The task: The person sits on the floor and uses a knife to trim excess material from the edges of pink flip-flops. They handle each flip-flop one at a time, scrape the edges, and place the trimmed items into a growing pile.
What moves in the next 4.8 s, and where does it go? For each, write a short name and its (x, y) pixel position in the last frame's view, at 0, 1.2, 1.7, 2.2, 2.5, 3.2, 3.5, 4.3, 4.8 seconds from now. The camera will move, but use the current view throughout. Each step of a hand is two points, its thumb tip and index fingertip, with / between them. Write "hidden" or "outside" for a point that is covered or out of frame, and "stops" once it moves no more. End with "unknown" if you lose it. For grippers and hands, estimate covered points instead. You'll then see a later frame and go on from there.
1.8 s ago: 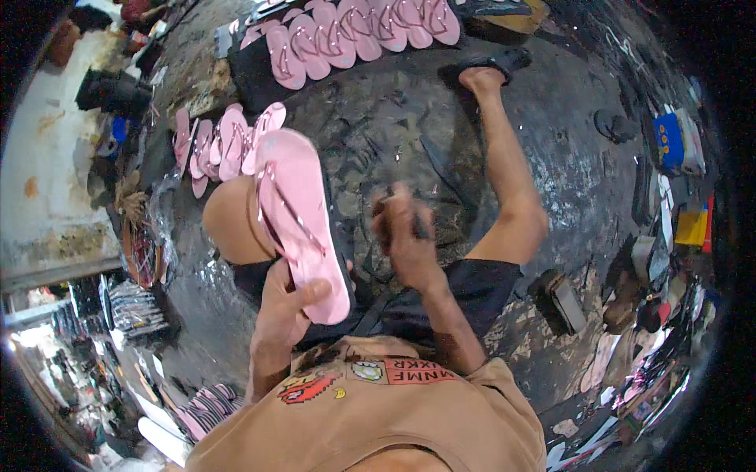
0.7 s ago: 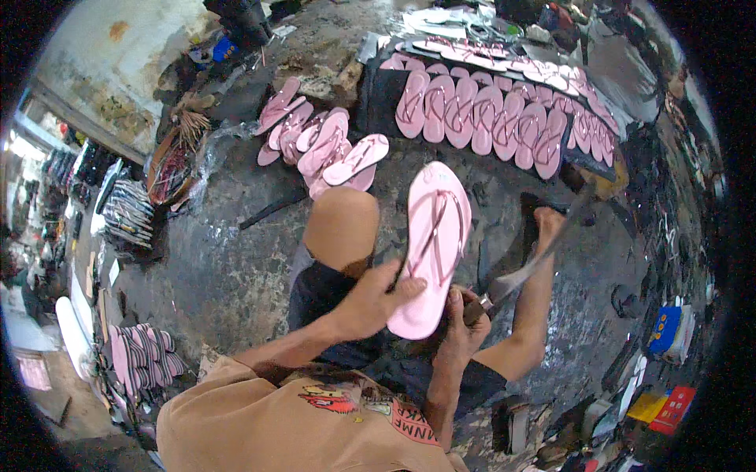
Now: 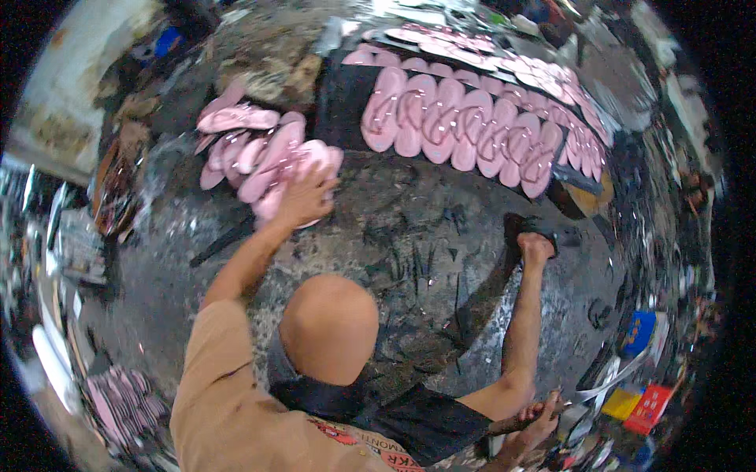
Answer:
long knife: (597, 391) (510, 457) (474, 449) (495, 434) (486, 456) (472, 430) hidden hidden hidden
pink flip-flop: (301, 183) hidden hidden hidden hidden hidden (246, 173) stops
black sheet of pink flip-flops: (467, 127) (493, 113) (648, 147) (552, 255) (529, 248) (543, 297) (527, 322) (535, 332) (523, 319)
black rubber offcut: (341, 104) outside (519, 64) (549, 161) (500, 150) (500, 231) (435, 269) (438, 283) (387, 286)
pink flip-flop: (383, 109) (480, 39) (524, 114) (555, 204) (526, 200) (530, 273) (488, 304) (500, 317) (470, 301)
pink flip-flop: (413, 114) (486, 79) (529, 151) (558, 232) (528, 234) (542, 296) (515, 325) (530, 336) (504, 316)
pink flip-flop: (442, 120) (484, 100) (525, 171) (554, 246) (525, 242) (543, 297) (525, 320) (538, 333) (524, 316)
left hand: (321, 202)/(330, 179) (419, 81)/(435, 67) (561, 86)/(564, 65) (538, 174)/(523, 152) (486, 218)/(488, 196) (509, 285)/(500, 284) (440, 304)/(435, 310) (450, 327)/(435, 350) (405, 314)/(392, 320)
right hand: (556, 394)/(552, 393) (482, 456)/(482, 451) (453, 461)/(451, 459) (471, 447)/(471, 445) (464, 460)/(471, 462) (437, 445)/(455, 444) (475, 431)/(477, 425) (412, 329)/(419, 324) (433, 275)/(429, 282)

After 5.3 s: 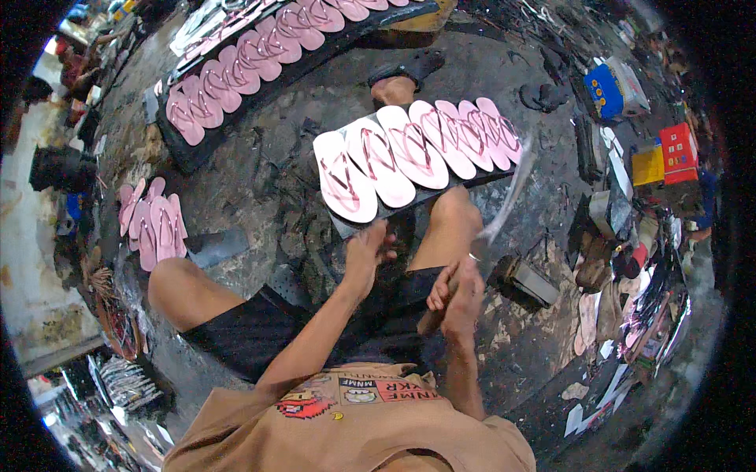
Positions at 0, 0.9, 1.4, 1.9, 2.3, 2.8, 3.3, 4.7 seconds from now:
long knife: (501, 218) (317, 147) (328, 230) (329, 170) (332, 84) (298, 128) (324, 304) (330, 274)
black sheet of pink flip-flops: (423, 151) (413, 155) (406, 153) (399, 157) stops
pink flip-flop: (346, 177) (307, 179) (306, 187) (258, 211) (236, 211) (263, 292) (264, 340) (215, 238)
pink flip-flop: (380, 162) (354, 165) (354, 171) (369, 192) stops
pink flip-flop: (413, 147) (391, 156) (390, 159) (393, 167) stops
left hand: (363, 214)/(380, 219) (317, 204)/(327, 214) (315, 211)/(324, 231) (274, 257)/(269, 250) (228, 296)/(262, 293) (236, 247)/(241, 233) (232, 282)/(252, 277) (231, 254)/(235, 232)
right hand: (467, 263)/(446, 274) (340, 243)/(346, 246) (311, 217)/(317, 208) (264, 195)/(278, 181) (287, 150)/(274, 160) (301, 261)/(312, 229) (371, 349)/(381, 347) (367, 330)/(378, 321)

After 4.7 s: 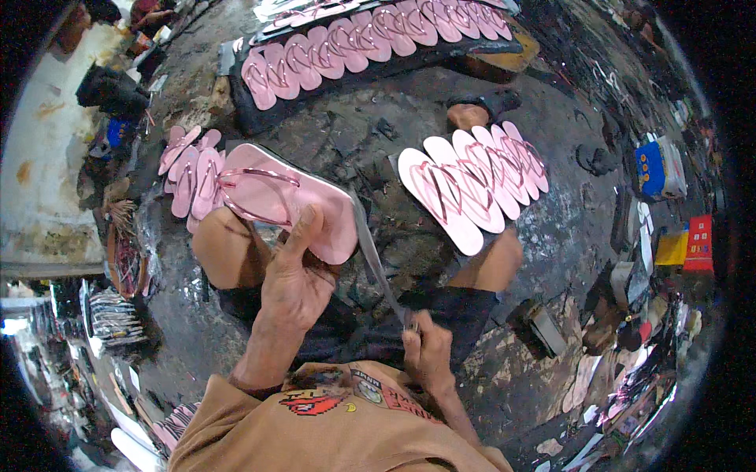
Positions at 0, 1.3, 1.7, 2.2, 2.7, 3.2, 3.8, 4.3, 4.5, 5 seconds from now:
long knife: (378, 269) (312, 90) (337, 150) (361, 321) (264, 239) (374, 230) (337, 253) (277, 217) (262, 224) (292, 254)
pink flip-flop: (287, 201) (285, 257) (314, 284) (316, 326) (309, 330) (279, 217) (271, 244) (267, 248) (266, 256) (276, 261)
left hand: (302, 220)/(308, 201) (287, 279)/(290, 270) (285, 224)/(287, 211) (295, 270)/(304, 269) (307, 268)/(306, 264) (290, 234)/(295, 216) (312, 277)/(305, 255) (301, 292)/(289, 266) (281, 301)/(279, 278) (276, 313)/(285, 302)
right hand: (401, 330)/(410, 325) (341, 139)/(346, 145) (343, 251)/(352, 232) (404, 371)/(411, 364) (332, 242)/(341, 248) (404, 305)/(400, 295) (395, 309)/(409, 304) (341, 265)/(346, 268) (327, 269)/(334, 271) (356, 308)/(363, 306)

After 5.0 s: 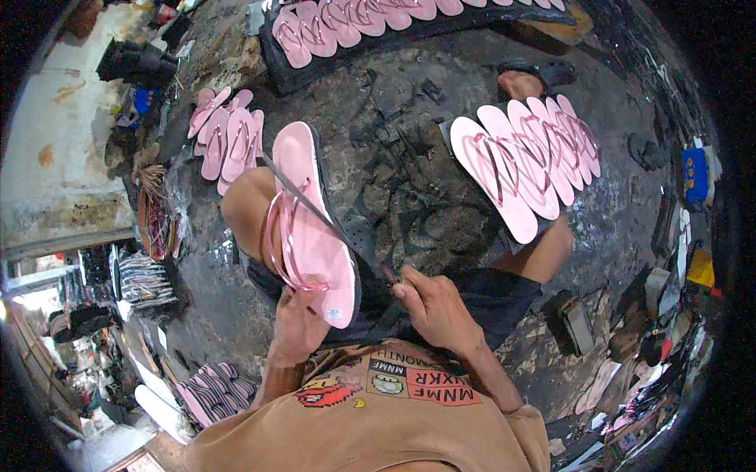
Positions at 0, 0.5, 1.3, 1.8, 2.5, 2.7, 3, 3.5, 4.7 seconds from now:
long knife: (328, 224) (395, 209) (486, 189) (442, 185) (432, 130) (431, 126) (430, 118) (424, 90) (319, 212)
black sheet of pink flip-flops: (528, 162) (528, 162) (518, 147) (508, 141) (514, 140) (516, 140) (533, 147) stops
pink flip-flop: (312, 224) (305, 211) (222, 133) stops
pink flip-flop: (493, 178) (493, 178) (427, 142) (424, 130) (433, 137) (431, 138) (380, 169) (345, 288) (343, 300)
pink flip-flop: (519, 162) (519, 162) (465, 142) (464, 135) (469, 139) (466, 140) (468, 168) stops
left hand: (307, 288)/(317, 275) (283, 261)/(291, 240) (432, 154)/(421, 159) (425, 141)/(415, 152) (435, 145)/(439, 154) (434, 147)/(435, 158) (375, 208)/(372, 206) (337, 207)/(348, 189) (347, 244)/(351, 223)
right hand: (394, 287)/(402, 284) (393, 146)/(384, 164) (473, 258)/(466, 260) (445, 227)/(446, 245) (434, 185)/(444, 167) (434, 174)/(446, 161) (405, 140)/(396, 154) (435, 267)/(437, 242) (397, 221)/(380, 189)

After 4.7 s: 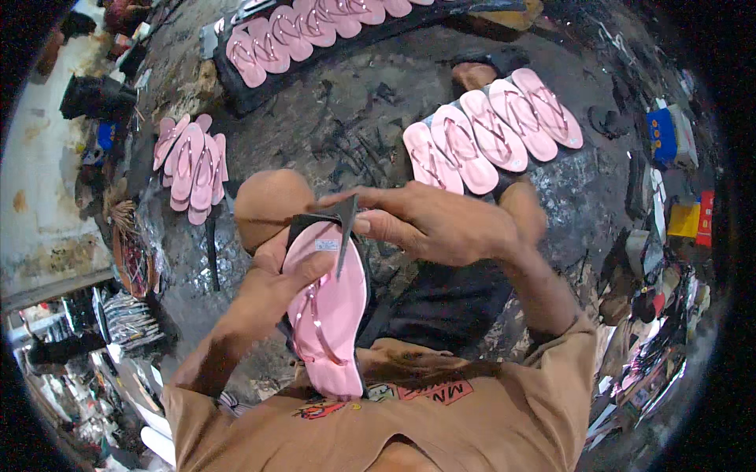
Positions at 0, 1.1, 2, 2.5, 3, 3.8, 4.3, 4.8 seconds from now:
long knife: (289, 222) (352, 193) (349, 221) (348, 236) (339, 234) (358, 226) (370, 220) (373, 206)
pink flip-flop: (327, 307) (314, 220) (309, 253) (326, 293) (337, 309) (280, 176) (298, 209) (231, 132)
left hand: (323, 250)/(324, 228) (346, 244)/(338, 223) (314, 281)/(321, 269) (284, 224)/(306, 225) (336, 252)/(329, 235) (295, 203)/(299, 178) (344, 254)/(336, 220) (250, 151)/(257, 137)
right hand: (368, 220)/(347, 191) (417, 255)/(419, 248) (358, 145)/(364, 154) (421, 306)/(409, 297) (411, 283)/(423, 277) (451, 262)/(439, 254) (443, 289)/(454, 280) (553, 261)/(534, 264)

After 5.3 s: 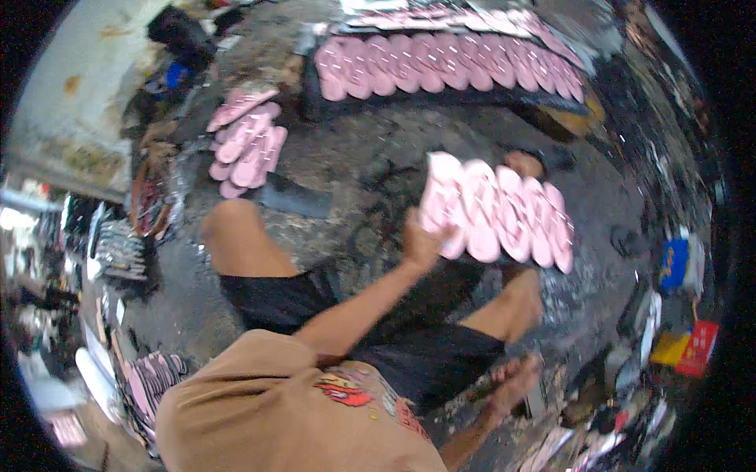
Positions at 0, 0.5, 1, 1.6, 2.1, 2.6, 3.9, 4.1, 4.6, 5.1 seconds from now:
long knife: (392, 245) (395, 238) (378, 226) (408, 195) (458, 142) (370, 329) (415, 278) (410, 292) (359, 254) (355, 256)
black sheet of pink flip-flops: (502, 215) (418, 182) (413, 184) (434, 213) (431, 207) stops
pink flip-flop: (443, 206) (349, 200) (344, 199) (334, 209) (360, 269) (315, 326) (372, 208) (373, 224) (355, 241) (335, 233)
left hand: (450, 228)/(416, 213) (361, 213)/(360, 221) (357, 219)/(359, 226) (341, 240)/(341, 240) (346, 290)/(331, 245) (326, 256)/(340, 258) (351, 210)/(368, 194) (359, 239)/(369, 220) (355, 290)/(354, 254) (321, 258)/(330, 256)
right hand: (530, 357)/(523, 352) (398, 296)/(405, 304) (384, 259)/(401, 270) (361, 221)/(368, 234) (381, 217)/(384, 218) (387, 392)/(394, 391) (415, 354)/(413, 351) (416, 355)/(422, 356) (410, 319)/(416, 316) (375, 327)/(379, 324)

